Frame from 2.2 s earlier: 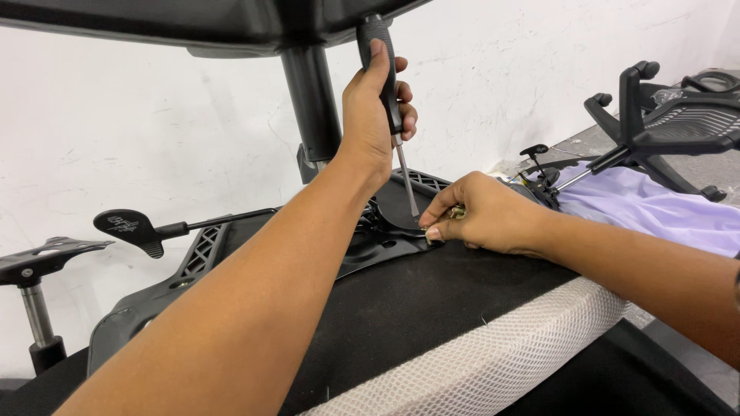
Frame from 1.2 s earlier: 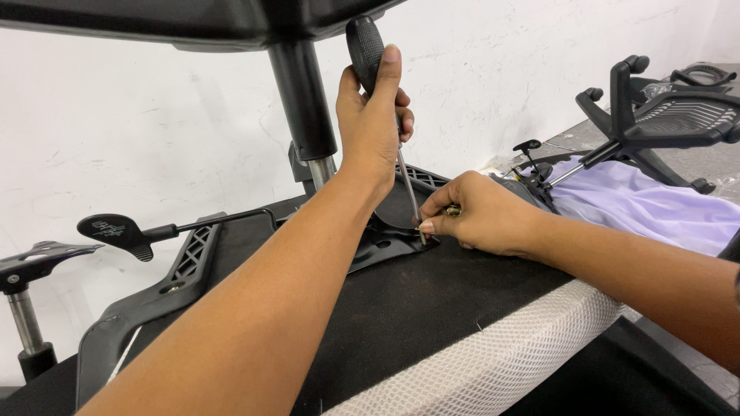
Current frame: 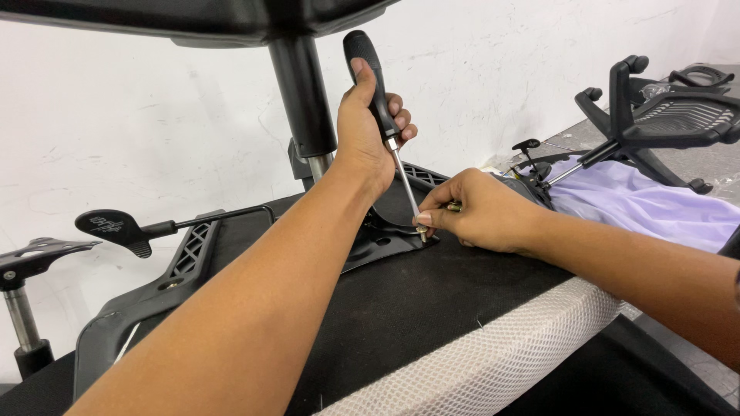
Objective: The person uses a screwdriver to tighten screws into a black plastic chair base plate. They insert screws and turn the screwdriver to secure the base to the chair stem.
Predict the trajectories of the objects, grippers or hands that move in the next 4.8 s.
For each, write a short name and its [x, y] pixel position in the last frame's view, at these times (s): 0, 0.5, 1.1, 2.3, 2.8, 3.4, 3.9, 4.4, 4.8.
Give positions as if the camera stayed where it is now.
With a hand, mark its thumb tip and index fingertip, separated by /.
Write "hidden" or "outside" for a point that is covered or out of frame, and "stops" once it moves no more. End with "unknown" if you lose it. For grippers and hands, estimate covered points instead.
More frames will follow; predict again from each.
black-handled screwdriver: [387, 129] [391, 127] [397, 124] [391, 130] [386, 127] [384, 126] [381, 128] [350, 144] [346, 154]
left hand: [353, 56]/[384, 87] [345, 63]/[397, 74] [342, 50]/[388, 92] [345, 57]/[374, 102] [333, 71]/[392, 79] [322, 65]/[388, 78] [310, 65]/[377, 81] [290, 65]/[347, 98] [294, 68]/[348, 105]
right hand: [412, 218]/[421, 229] [412, 219]/[424, 230] [410, 225]/[425, 229] [416, 220]/[424, 227] [414, 222]/[415, 223] [412, 218]/[421, 228] [414, 225]/[423, 227] [418, 230]/[425, 226] [413, 237]/[420, 230]

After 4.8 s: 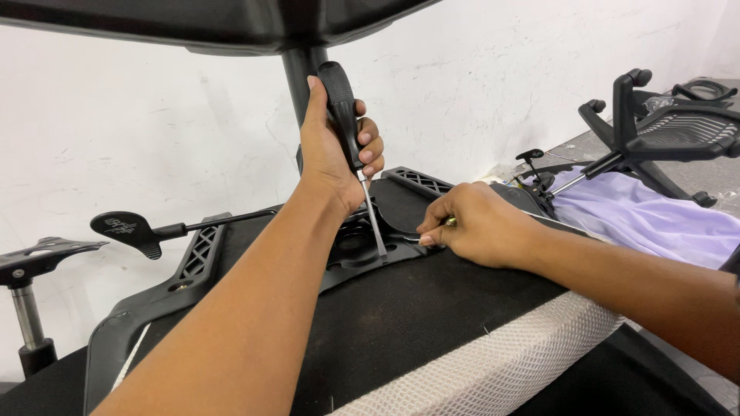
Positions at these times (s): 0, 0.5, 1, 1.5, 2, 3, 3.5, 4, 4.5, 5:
black-handled screwdriver: [355, 159] [358, 167] [358, 168] [360, 169] [364, 166] [384, 133] [404, 135] [407, 130] [419, 128] [420, 125]
left hand: [306, 74]/[358, 111] [307, 84]/[360, 118] [309, 83]/[360, 118] [310, 84]/[362, 119] [315, 82]/[367, 107] [328, 64]/[380, 56] [357, 62]/[409, 55] [363, 52]/[419, 47] [383, 44]/[442, 42] [391, 43]/[450, 42]

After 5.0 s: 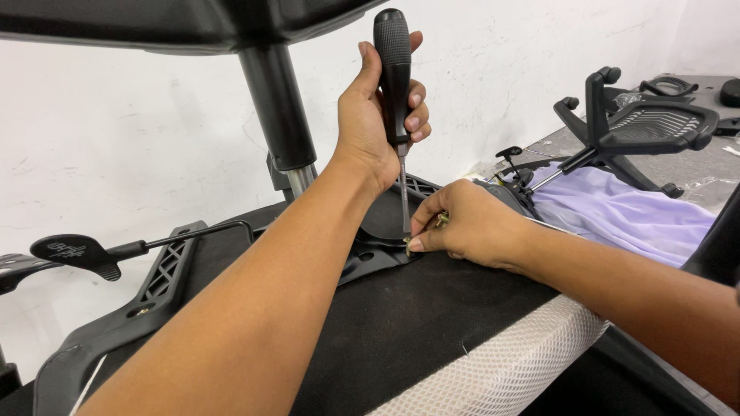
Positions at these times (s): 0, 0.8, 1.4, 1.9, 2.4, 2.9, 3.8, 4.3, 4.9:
black-handled screwdriver: [398, 128] [404, 126] [402, 129] [410, 129] [419, 132] [422, 133] [415, 140] [409, 141] [379, 127]
left hand: [362, 41]/[426, 40] [368, 50]/[406, 94] [364, 47]/[422, 77] [384, 38]/[430, 75] [401, 35]/[429, 80] [444, 34]/[437, 71] [396, 31]/[445, 64] [394, 36]/[440, 72] [351, 23]/[402, 54]
right hand: [412, 249]/[416, 242] [401, 230]/[414, 237] [400, 234]/[413, 240] [400, 238]/[418, 246] [403, 241]/[410, 234] [404, 245]/[418, 246] [406, 249]/[417, 251] [401, 250]/[410, 250] [404, 259]/[409, 247]

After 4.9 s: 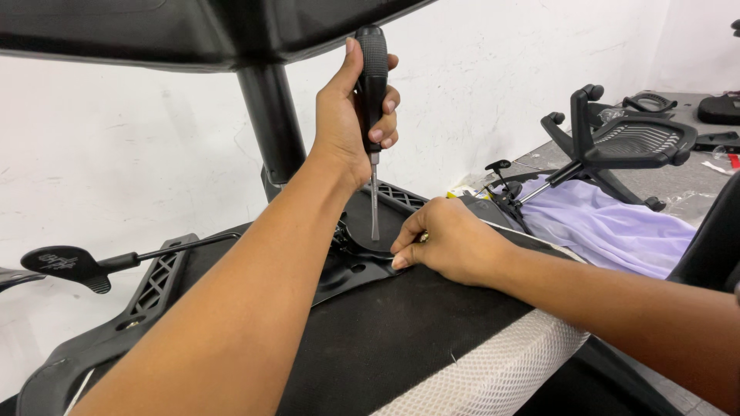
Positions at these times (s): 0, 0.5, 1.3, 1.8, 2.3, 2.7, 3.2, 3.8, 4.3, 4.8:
black-handled screwdriver: [373, 138] [406, 130] [417, 139] [419, 144] [401, 149] [402, 152] [399, 153] [385, 153] [382, 155] [381, 158]
bunch of brass screws: [423, 237] [441, 207] [435, 221] [431, 229] [429, 234] stops
left hand: [348, 39]/[396, 68] [387, 29]/[428, 55] [442, 24]/[440, 65] [428, 20]/[430, 71] [389, 21]/[415, 61] [401, 25]/[418, 65] outside/[405, 65] [353, 13]/[379, 73] [377, 22]/[378, 73] [336, 43]/[353, 69]
right hand: [397, 265]/[402, 254] [398, 206]/[401, 216] [394, 235]/[404, 249] [393, 242]/[406, 256] [394, 248]/[401, 260] [396, 251]/[402, 258] [393, 258]/[397, 253] [403, 248]/[400, 248] [403, 246]/[406, 255] [396, 250]/[404, 257]

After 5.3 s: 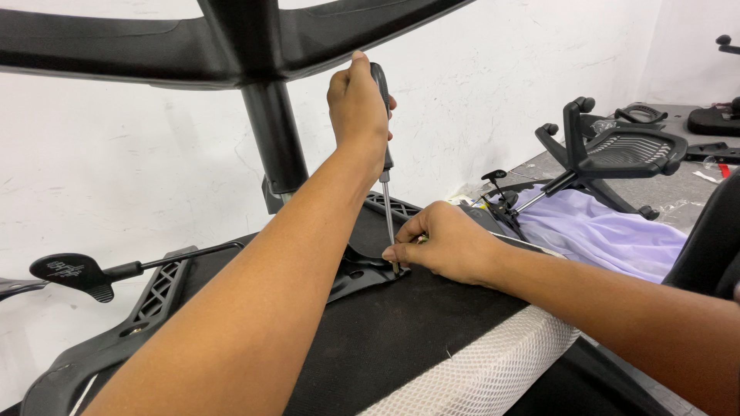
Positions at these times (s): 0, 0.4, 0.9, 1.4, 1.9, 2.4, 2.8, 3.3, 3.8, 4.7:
left hand: [357, 51]/[378, 79] [367, 51]/[384, 90] [365, 55]/[373, 91] [393, 55]/[380, 91] [360, 59]/[372, 90] [381, 72]/[378, 106] [330, 58]/[358, 92] [333, 63]/[368, 95] [356, 66]/[381, 93] [348, 51]/[361, 82]

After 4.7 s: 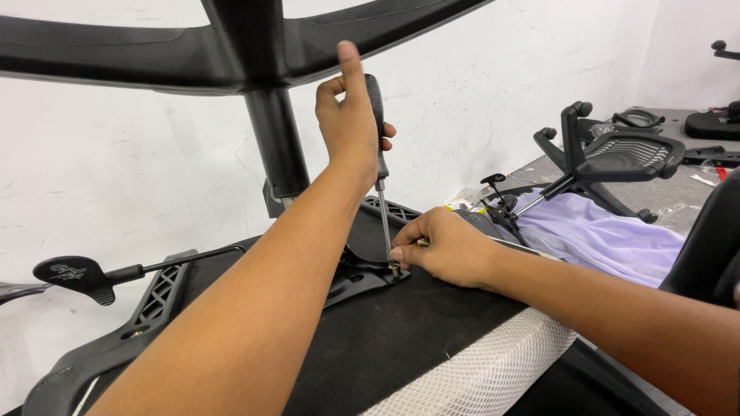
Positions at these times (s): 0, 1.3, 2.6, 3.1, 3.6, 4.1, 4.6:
bunch of brass screws: [423, 242] [422, 242] hidden hidden [452, 226] hidden hidden
left hand: [348, 58]/[361, 88] [354, 61]/[372, 99] [355, 71]/[380, 98] [350, 73]/[376, 104] [346, 67]/[371, 107] [323, 85]/[360, 92] [349, 66]/[367, 94]
right hand: [397, 254]/[398, 261] [391, 257]/[396, 256] [455, 243]/[470, 241] [453, 237]/[461, 234] [434, 195]/[450, 212] [396, 233]/[403, 239] [390, 249]/[389, 251]

